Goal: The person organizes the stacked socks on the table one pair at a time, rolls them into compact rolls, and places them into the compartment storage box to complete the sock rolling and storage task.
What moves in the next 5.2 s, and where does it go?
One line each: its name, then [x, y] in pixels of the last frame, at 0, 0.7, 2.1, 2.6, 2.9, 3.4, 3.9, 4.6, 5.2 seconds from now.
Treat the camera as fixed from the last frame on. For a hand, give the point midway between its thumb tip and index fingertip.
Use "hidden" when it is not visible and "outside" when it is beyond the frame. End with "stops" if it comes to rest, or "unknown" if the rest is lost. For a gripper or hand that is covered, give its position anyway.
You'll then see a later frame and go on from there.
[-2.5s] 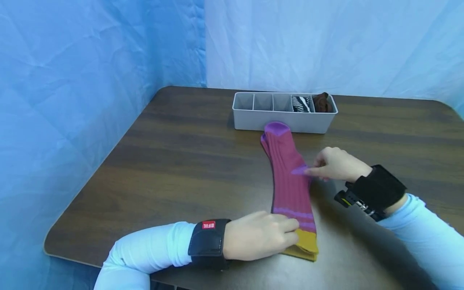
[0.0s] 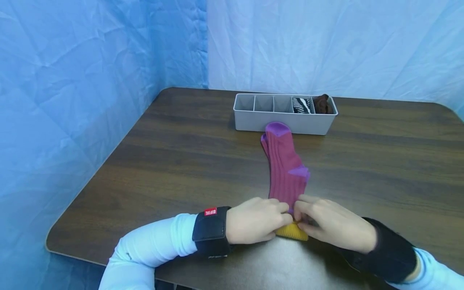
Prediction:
pair of magenta socks with purple toes and yellow cuffs: [287, 181] [285, 181] [280, 188] [281, 187] [282, 185] [278, 189] stops
left hand: [280, 228] [274, 222] [269, 219] [274, 221] [271, 220] [270, 214] [269, 212] [277, 219] [274, 208]
right hand: [296, 225] [295, 233] [289, 234] [288, 227] [289, 223] [287, 218] [287, 227] [289, 217] [289, 211]

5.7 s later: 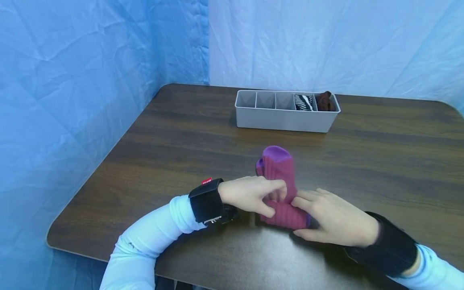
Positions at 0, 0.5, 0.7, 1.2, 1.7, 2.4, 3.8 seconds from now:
pair of magenta socks with purple toes and yellow cuffs: [283, 193] [284, 193] [287, 191] [287, 190] [286, 199] [293, 203] [289, 208]
right hand: [290, 220] [290, 221] [293, 220] [287, 208] [289, 214] [296, 222] [294, 221]

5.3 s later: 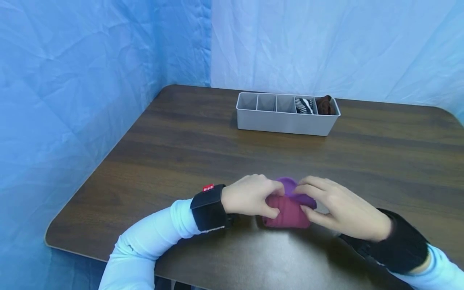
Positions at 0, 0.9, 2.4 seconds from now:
pair of magenta socks with purple toes and yellow cuffs: [289, 208] [285, 204] [291, 180]
left hand: [276, 206] [278, 192] [284, 186]
right hand: [293, 204] [290, 205] [282, 182]

